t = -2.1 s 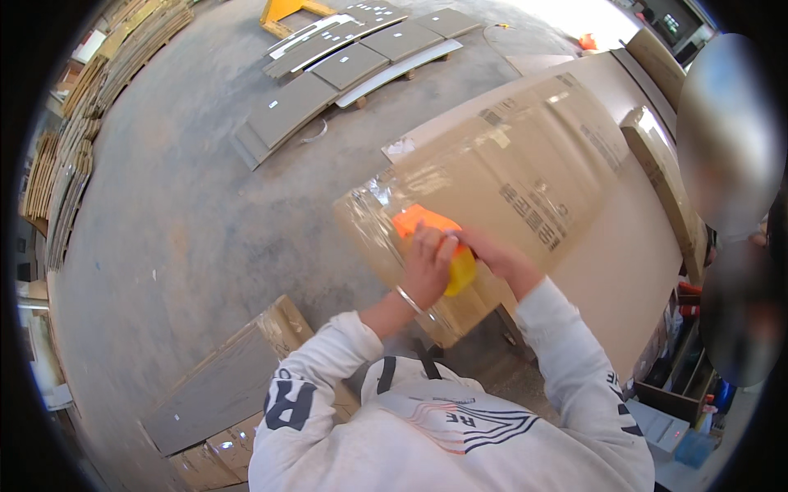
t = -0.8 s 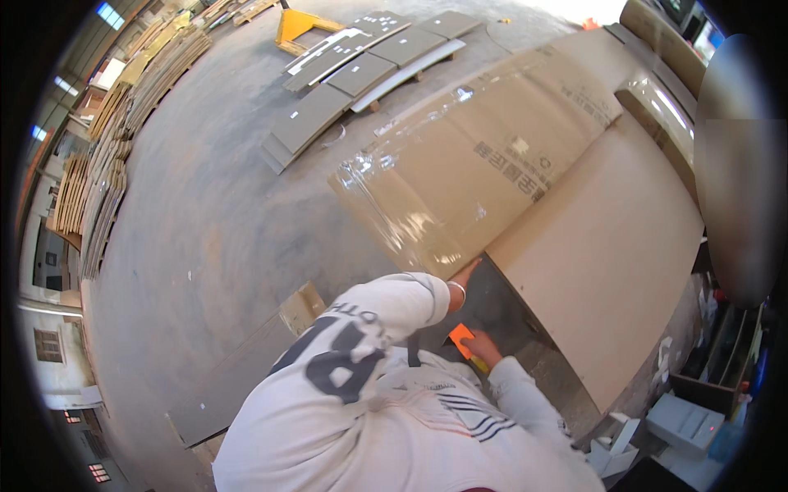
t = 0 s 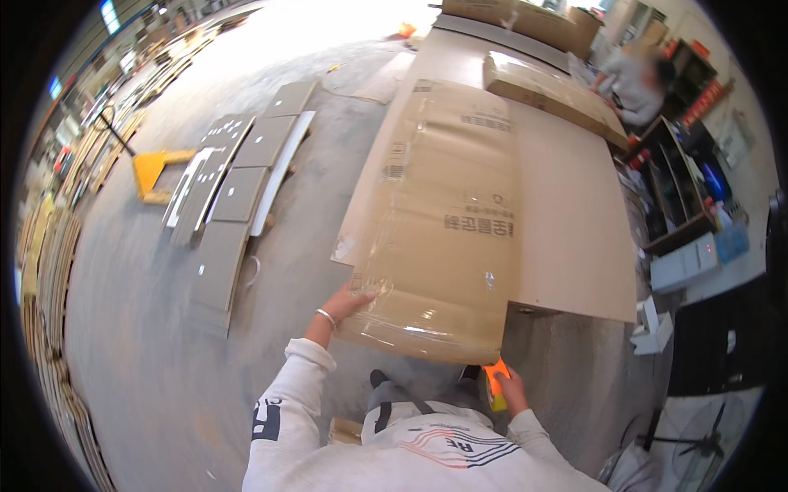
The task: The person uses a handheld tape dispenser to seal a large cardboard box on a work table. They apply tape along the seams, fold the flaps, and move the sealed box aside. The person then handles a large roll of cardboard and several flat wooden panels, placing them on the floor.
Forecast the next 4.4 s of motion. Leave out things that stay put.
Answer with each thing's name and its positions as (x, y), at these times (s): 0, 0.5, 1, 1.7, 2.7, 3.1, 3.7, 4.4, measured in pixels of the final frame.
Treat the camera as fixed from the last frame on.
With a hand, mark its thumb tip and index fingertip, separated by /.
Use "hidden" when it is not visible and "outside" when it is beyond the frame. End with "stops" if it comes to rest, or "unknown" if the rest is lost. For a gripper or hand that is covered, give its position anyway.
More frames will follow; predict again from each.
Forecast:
orange tape dispenser with yellow tape roll: (496, 384) (499, 393) (550, 413) (518, 363) (519, 321) (557, 293) (491, 294) (491, 294)
large printed cardboard box: (443, 215) (461, 243) (493, 229) (482, 232) (457, 263) (455, 277) (466, 287) (473, 297)
left hand: (377, 295)/(372, 283) (417, 350)/(409, 349) (587, 325)/(583, 316) (425, 160)/(416, 146) (335, 246)/(327, 255) (381, 325)/(355, 329) (395, 346)/(391, 338) (381, 359)/(367, 352)
right hand: (497, 373)/(496, 367) (496, 373)/(491, 373) (552, 405)/(549, 401) (543, 372)/(526, 364) (536, 310)/(523, 316) (572, 276)/(561, 275) (515, 285)/(527, 270) (505, 383)/(518, 362)

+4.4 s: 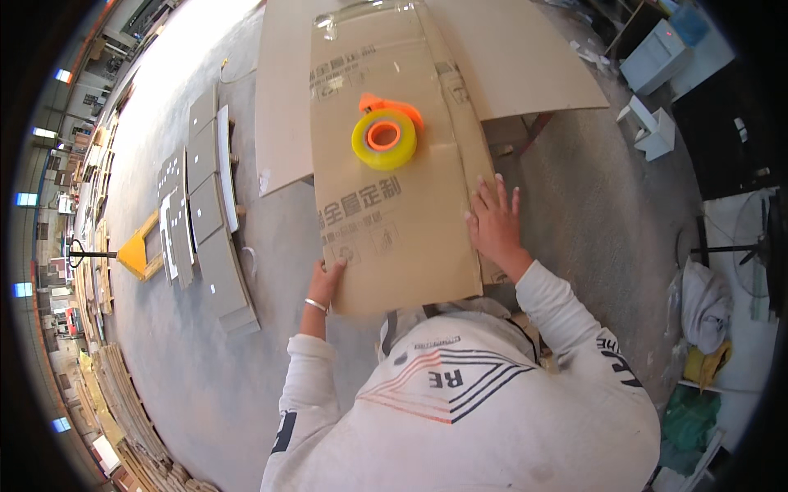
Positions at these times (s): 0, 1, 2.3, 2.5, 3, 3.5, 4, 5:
large printed cardboard box: (396, 154) (390, 150) (397, 154) (395, 158) (399, 137) (392, 139) (392, 153) (357, 161)
left hand: (342, 258)/(334, 260) (342, 277)/(352, 281) (359, 275)/(357, 266) (359, 280)/(362, 271) (348, 286)/(360, 275) (345, 283)/(356, 272) (343, 282)/(351, 278) (332, 266)/(345, 247)
right hand: (471, 219)/(474, 191) (497, 262)/(493, 255) (492, 258)/(489, 243) (498, 265)/(490, 250) (519, 269)/(510, 266) (523, 267)/(514, 263) (536, 253)/(531, 255) (495, 251)/(490, 260)

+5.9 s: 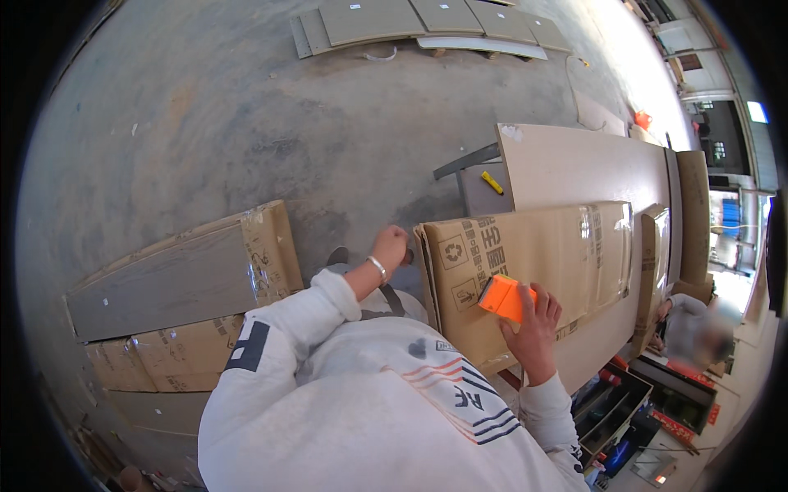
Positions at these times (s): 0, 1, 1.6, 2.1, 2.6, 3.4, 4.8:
orange tape dispenser with yellow tape roll: (507, 299) (463, 286) (470, 268) (501, 263) (560, 258) (564, 306) (451, 366)
left hand: (406, 236)/(409, 240) (427, 266)/(433, 272) (423, 286)/(426, 290) (401, 249)/(402, 248) (469, 285)/(486, 254) (527, 263)/(531, 244) (371, 310)/(375, 318)
right hand: (513, 320)/(525, 283) (478, 317)/(468, 267) (477, 291)/(471, 251) (511, 281)/(501, 251) (568, 266)/(559, 246) (564, 314)/(576, 290) (457, 379)/(454, 349)

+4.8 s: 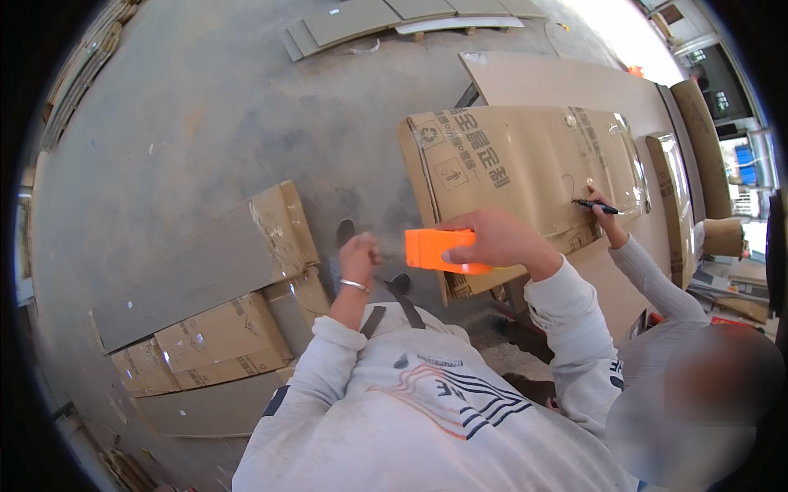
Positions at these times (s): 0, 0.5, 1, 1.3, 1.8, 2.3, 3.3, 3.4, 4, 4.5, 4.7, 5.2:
orange tape dispenser with yellow tape roll: (446, 250) (474, 265) (491, 257) (504, 251) (569, 233) (580, 227) (465, 184) (463, 178) (420, 182) (446, 349) (460, 355) (487, 325)
left hand: (367, 234)/(372, 242) (481, 279)/(485, 279) (428, 244)/(443, 243) (431, 242)/(432, 232) (502, 269)/(515, 236) (510, 268)/(517, 241) (404, 114)/(405, 119) (398, 104)/(398, 110) (407, 172)/(408, 172) (436, 107)/(427, 115) (423, 105)/(420, 95) (483, 290)/(490, 263)
right hand: (452, 257)/(446, 230) (481, 274)/(477, 248) (503, 266)/(489, 244) (519, 260)/(504, 238) (579, 236)/(569, 222) (536, 239)/(541, 234) (472, 190)/(477, 176) (469, 182)/(475, 169) (413, 201)/(443, 177) (435, 370)/(459, 343) (449, 377)/(472, 351) (480, 343)/(496, 318)

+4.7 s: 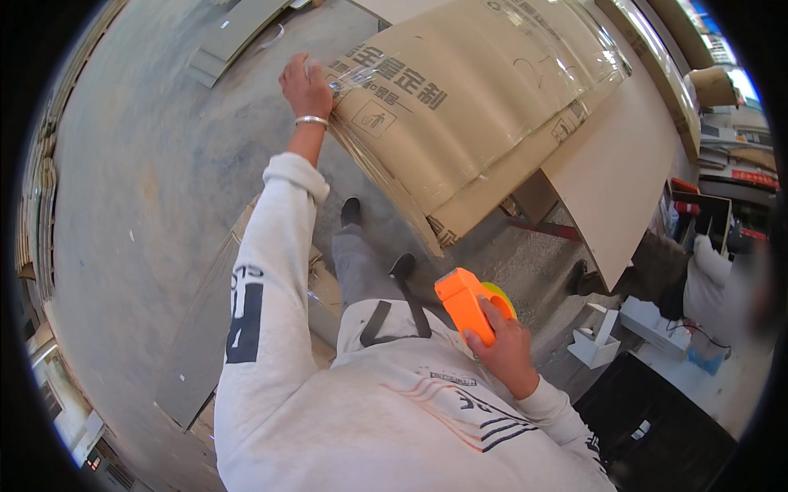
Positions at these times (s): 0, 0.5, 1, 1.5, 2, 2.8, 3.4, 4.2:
orange tape dispenser with yellow tape roll: (473, 306) (499, 257) (412, 167) (339, 102) (326, 118) (527, 278) (473, 210) (345, 84)
large printed cardboard box: (474, 105) (474, 105) (479, 129) (510, 125) (486, 93) (486, 93) (478, 109) (472, 74)
left hand: (321, 63)/(315, 55) (470, 227)/(467, 194) (454, 228)/(469, 227) (335, 99)/(336, 100) (338, 120)/(303, 107) (369, 118)/(334, 101) (464, 231)/(474, 231) (341, 73)/(322, 55)
right hand: (468, 334)/(484, 298) (498, 280)/(506, 247) (491, 245)/(487, 225) (537, 249)/(531, 231) (345, 91)/(346, 81) (535, 293)/(529, 251) (470, 235)/(462, 214) (499, 144)/(490, 134)

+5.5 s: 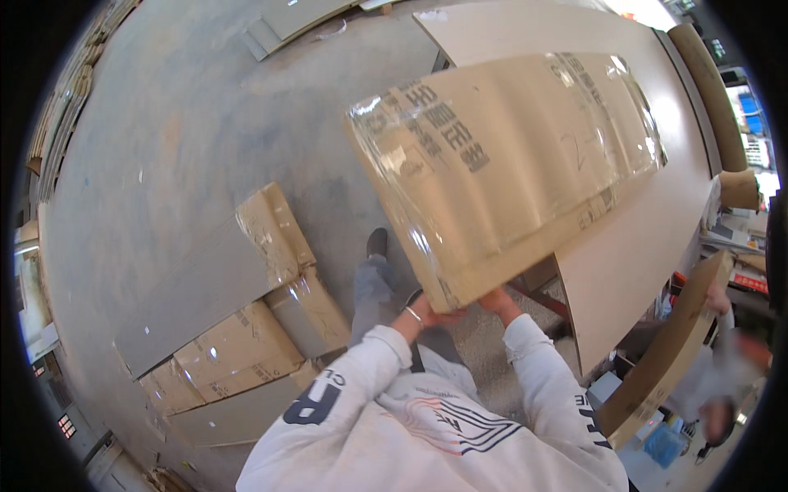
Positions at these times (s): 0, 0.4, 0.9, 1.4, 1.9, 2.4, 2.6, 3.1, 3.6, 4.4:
orange tape dispenser with yellow tape roll: hidden hidden (392, 84) (421, 154) (491, 339) (481, 326) (482, 336) (449, 304) (480, 324) (436, 172)
large printed cardboard box: (505, 166) (518, 187) (523, 161) (523, 161) (523, 161) (523, 161) (523, 161) (523, 161) (530, 147) (551, 122)
left hand: (443, 287)/(457, 294) (423, 232)/(431, 238) (373, 80)/(360, 62) (378, 140)/(378, 112) (428, 180)/(431, 149) (459, 282)/(484, 253) (466, 298)/(496, 275) (456, 291)/(488, 281) (440, 285)/(445, 272) (415, 158)/(428, 157)
right hand: (464, 292)/(466, 263) (492, 286)/(493, 272) (530, 204)/(519, 194) (409, 126)/(405, 134) (495, 355)/(503, 320) (484, 343)/(491, 312) (484, 348)/(492, 316) (442, 298)/(447, 286) (486, 317)/(482, 309) (501, 183)/(463, 163)

